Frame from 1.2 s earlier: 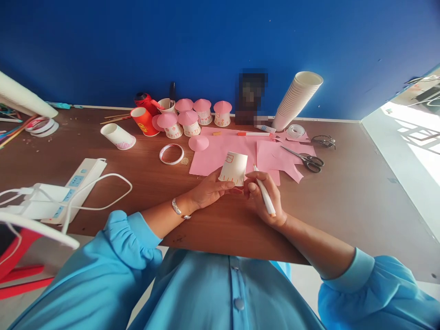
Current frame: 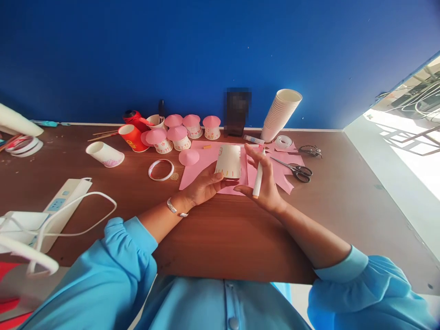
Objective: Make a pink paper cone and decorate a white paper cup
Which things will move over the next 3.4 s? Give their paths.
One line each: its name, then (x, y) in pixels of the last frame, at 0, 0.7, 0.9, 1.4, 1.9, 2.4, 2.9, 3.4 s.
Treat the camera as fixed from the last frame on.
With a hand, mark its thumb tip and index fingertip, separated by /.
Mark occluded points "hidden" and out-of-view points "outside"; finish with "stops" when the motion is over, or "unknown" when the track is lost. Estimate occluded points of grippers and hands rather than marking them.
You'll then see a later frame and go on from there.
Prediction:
white marker with orange end: (259, 175) (257, 174) (270, 182) (259, 192) (260, 167) (261, 156) (257, 170) (260, 170)
left hand: (226, 174)/(234, 165) (229, 184)/(234, 170) (228, 181)/(230, 167) (229, 183)/(230, 168) (227, 177)/(228, 166) (231, 169)/(232, 155) (228, 176)/(229, 164) (229, 173)/(229, 160)
right hand: (232, 190)/(249, 153) (235, 186)/(247, 155) (256, 181)/(246, 164) (242, 189)/(243, 185) (249, 165)/(245, 169) (256, 149)/(254, 159) (251, 164)/(249, 170) (245, 168)/(246, 170)

